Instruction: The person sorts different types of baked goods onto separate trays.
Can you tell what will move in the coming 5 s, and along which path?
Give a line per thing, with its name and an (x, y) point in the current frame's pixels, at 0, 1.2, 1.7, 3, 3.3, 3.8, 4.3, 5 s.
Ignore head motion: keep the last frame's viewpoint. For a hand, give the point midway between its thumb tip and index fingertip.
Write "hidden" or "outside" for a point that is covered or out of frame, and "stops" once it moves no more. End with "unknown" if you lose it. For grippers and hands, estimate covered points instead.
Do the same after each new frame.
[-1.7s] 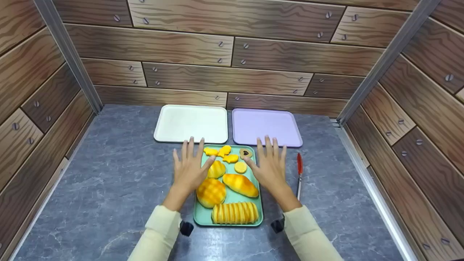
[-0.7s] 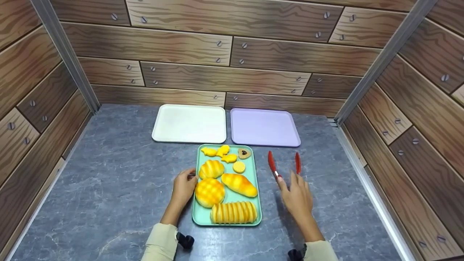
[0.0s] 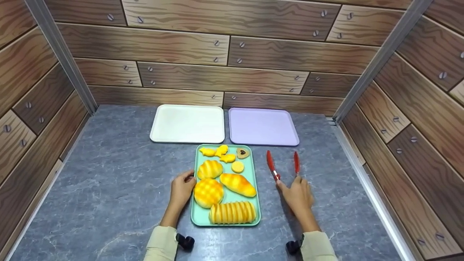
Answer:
red-tipped metal tongs: (286, 177) (289, 177) (282, 175) (268, 174) stops
right hand: (293, 181) (295, 181) (289, 179) (275, 176) (273, 175) stops

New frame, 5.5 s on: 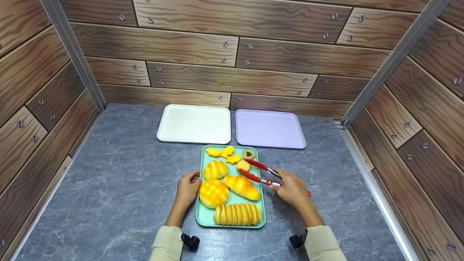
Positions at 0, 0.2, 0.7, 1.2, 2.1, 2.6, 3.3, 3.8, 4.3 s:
red-tipped metal tongs: (272, 177) (272, 175) (265, 165) (253, 152) (244, 145) (250, 149) (262, 168) stops
round yellow biscuit: (243, 166) (243, 162) (238, 150) (229, 139) (222, 136) stops
right hand: (277, 179) (277, 178) (270, 168) (258, 155) (250, 148) (256, 153) (268, 171) (265, 172) (265, 174)

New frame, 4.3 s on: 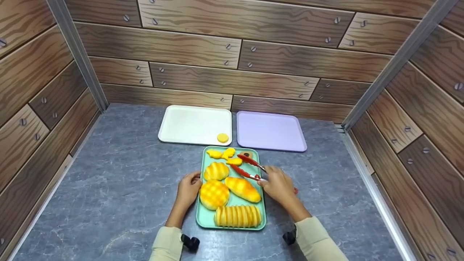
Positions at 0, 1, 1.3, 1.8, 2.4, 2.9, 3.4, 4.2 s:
red-tipped metal tongs: (261, 173) (262, 174) (261, 171) (254, 163) (240, 151) (232, 148) (229, 147) (252, 158)
yellow fish-shaped pastry: (235, 162) (235, 162) (235, 157) (228, 148) (217, 138) (210, 136) (208, 138) (208, 140)
right hand: (266, 176) (267, 177) (266, 174) (259, 165) (246, 155) (238, 151) (236, 150) (257, 160)

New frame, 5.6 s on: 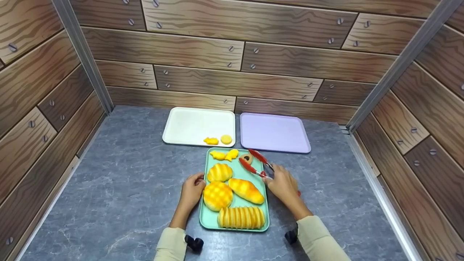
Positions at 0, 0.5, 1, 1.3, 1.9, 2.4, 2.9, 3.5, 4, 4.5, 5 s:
red-tipped metal tongs: (267, 170) (266, 171) (264, 167) (260, 161) (248, 148) (243, 139) (240, 135) (248, 140) (255, 150) (257, 165) (258, 172)
brown heart cookie with dark center: (246, 158) (246, 159) (244, 154) (239, 149) (229, 136) (228, 129) stops
right hand: (273, 173) (272, 173) (270, 171) (266, 164) (254, 152) (249, 145) (247, 142) (253, 144) (261, 155) (263, 169) (264, 175)

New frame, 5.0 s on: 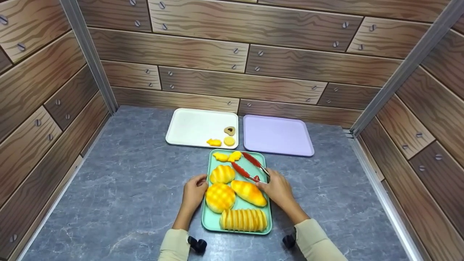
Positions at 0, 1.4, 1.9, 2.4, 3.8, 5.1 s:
red-tipped metal tongs: (261, 174) (261, 171) (256, 164) (249, 151) (241, 147) (255, 168)
yellow fish-shaped pastry: (235, 156) (236, 155) (232, 147) (227, 135) (221, 134) (220, 135)
right hand: (267, 178) (265, 174) (262, 167) (255, 155) (246, 152) (261, 170)

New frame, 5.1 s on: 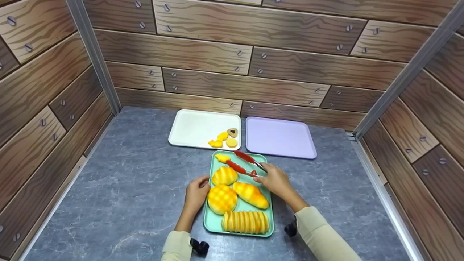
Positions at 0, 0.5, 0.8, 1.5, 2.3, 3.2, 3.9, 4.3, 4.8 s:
red-tipped metal tongs: (257, 170) (257, 168) (256, 167) (251, 167) (246, 161) (224, 150) (227, 150) (240, 160) (272, 177)
yellow fish-shaped pastry: (223, 158) (223, 158) (223, 158) (222, 158) (216, 149) (201, 141) stops
right hand: (263, 173) (262, 170) (261, 169) (256, 168) (250, 162) (231, 153) (234, 155) (245, 162) (276, 180)

